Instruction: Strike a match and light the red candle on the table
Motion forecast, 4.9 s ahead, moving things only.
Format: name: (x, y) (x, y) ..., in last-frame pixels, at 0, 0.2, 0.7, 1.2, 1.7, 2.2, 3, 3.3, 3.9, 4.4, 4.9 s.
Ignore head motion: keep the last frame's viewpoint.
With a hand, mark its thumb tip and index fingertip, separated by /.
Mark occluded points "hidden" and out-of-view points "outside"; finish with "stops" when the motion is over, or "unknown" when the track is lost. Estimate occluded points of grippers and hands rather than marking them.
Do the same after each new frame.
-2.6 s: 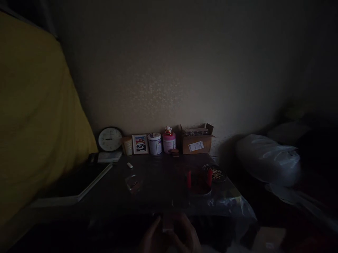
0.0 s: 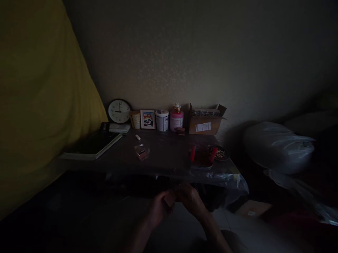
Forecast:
small brown matchbox: (170, 199) (169, 199) (169, 199) (168, 199) (167, 198) (164, 195) (163, 195) (163, 195) (166, 194) (169, 190) (168, 192)
left hand: (169, 191)/(172, 192) (168, 191)/(171, 193) (167, 191)/(171, 192) (167, 191)/(172, 188) (168, 189)/(172, 186) (164, 186)/(169, 184) unknown
right hand: (178, 192)/(175, 194) (178, 192)/(175, 194) (176, 192)/(175, 196) (177, 191)/(176, 196) (180, 190)/(177, 193) (181, 192)/(175, 191) (174, 191)/(173, 191) (169, 195)/(170, 197) (168, 194)/(168, 197) (177, 186)/(178, 188) (181, 183)/(182, 182)

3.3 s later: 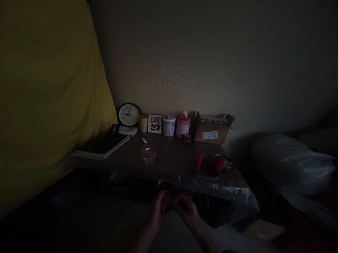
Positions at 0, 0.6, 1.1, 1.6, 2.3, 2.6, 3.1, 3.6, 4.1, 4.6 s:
small brown matchbox: (166, 203) (170, 202) (174, 198) (172, 200) (174, 199) (173, 199) (174, 199) (173, 198) stops
left hand: (165, 191)/(168, 193) (168, 192)/(173, 193) (174, 196)/(177, 191) stops
right hand: (173, 204)/(174, 205) (172, 203)/(172, 206) (182, 195)/(182, 197) (186, 192)/(186, 191) (187, 191)/(187, 192) (185, 192)/(185, 194) (184, 194)/(183, 194) (183, 194)/(182, 192) stops

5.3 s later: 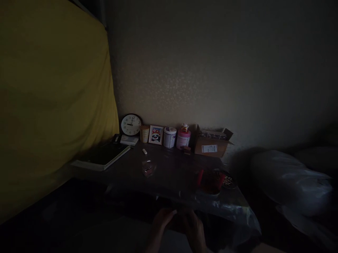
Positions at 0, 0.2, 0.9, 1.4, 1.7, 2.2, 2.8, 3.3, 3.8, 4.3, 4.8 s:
small brown matchbox: (173, 214) (176, 214) (179, 214) (168, 211) (155, 206) (154, 208) (153, 212) (153, 212) (154, 211) stops
wooden match: hidden (184, 212) (187, 218) (202, 203) (210, 201) (214, 198) (215, 194) (213, 187) (210, 176) (206, 172) (204, 171)
left hand: (172, 212)/(174, 211) (175, 209)/(177, 209) (181, 208)/(180, 208) (167, 208)/(169, 206) (153, 205)/(155, 203) (149, 210)/(152, 206) (149, 211)/(151, 207) (149, 211)/(152, 206) (151, 211)/(153, 207) (150, 210)/(153, 206) (151, 208)/(154, 205)
right hand: (183, 214)/(180, 215) (189, 211)/(187, 211) (198, 220)/(192, 216) (207, 207)/(205, 203) (215, 204)/(214, 202) (219, 203)/(217, 200) (221, 199)/(218, 197) (220, 193)/(220, 192) (215, 181)/(215, 181) (210, 176)/(209, 176) (208, 175)/(207, 175)

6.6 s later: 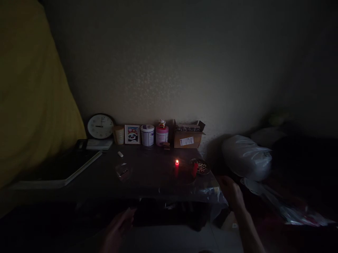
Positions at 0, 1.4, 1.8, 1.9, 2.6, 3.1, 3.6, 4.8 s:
small brown matchbox: (131, 213) hidden hidden hidden (144, 217) (144, 216) (143, 217) (143, 220)
wooden match: (217, 177) (209, 171) hidden hidden hidden hidden hidden hidden
right hand: (225, 178)/(223, 181) (211, 171)/(210, 172) (214, 174)/(212, 174) (213, 182)/(211, 183) (145, 221)/(146, 211) (143, 220)/(145, 217) (143, 220)/(144, 217) (143, 220)/(143, 220)

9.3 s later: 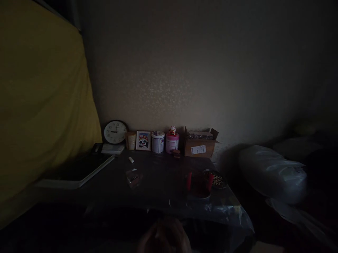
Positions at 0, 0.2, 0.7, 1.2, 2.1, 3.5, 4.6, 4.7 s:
small brown matchbox: (163, 226) (159, 229) (158, 230) (158, 230) (161, 226) (159, 240) (159, 247) (159, 247)
left hand: (159, 221)/(161, 218) (156, 224)/(160, 218) (159, 222)/(160, 223) (157, 221)/(164, 221) (158, 223)/(166, 219) (158, 226)/(163, 228) (160, 231)/(168, 237) (159, 231)/(168, 239)
right hand: (164, 237)/(160, 226) (163, 237)/(161, 223) (162, 238)/(158, 222) (163, 237)/(158, 224) (165, 233)/(163, 216) (170, 227)/(166, 231) (168, 233)/(167, 244) (168, 233)/(168, 246)

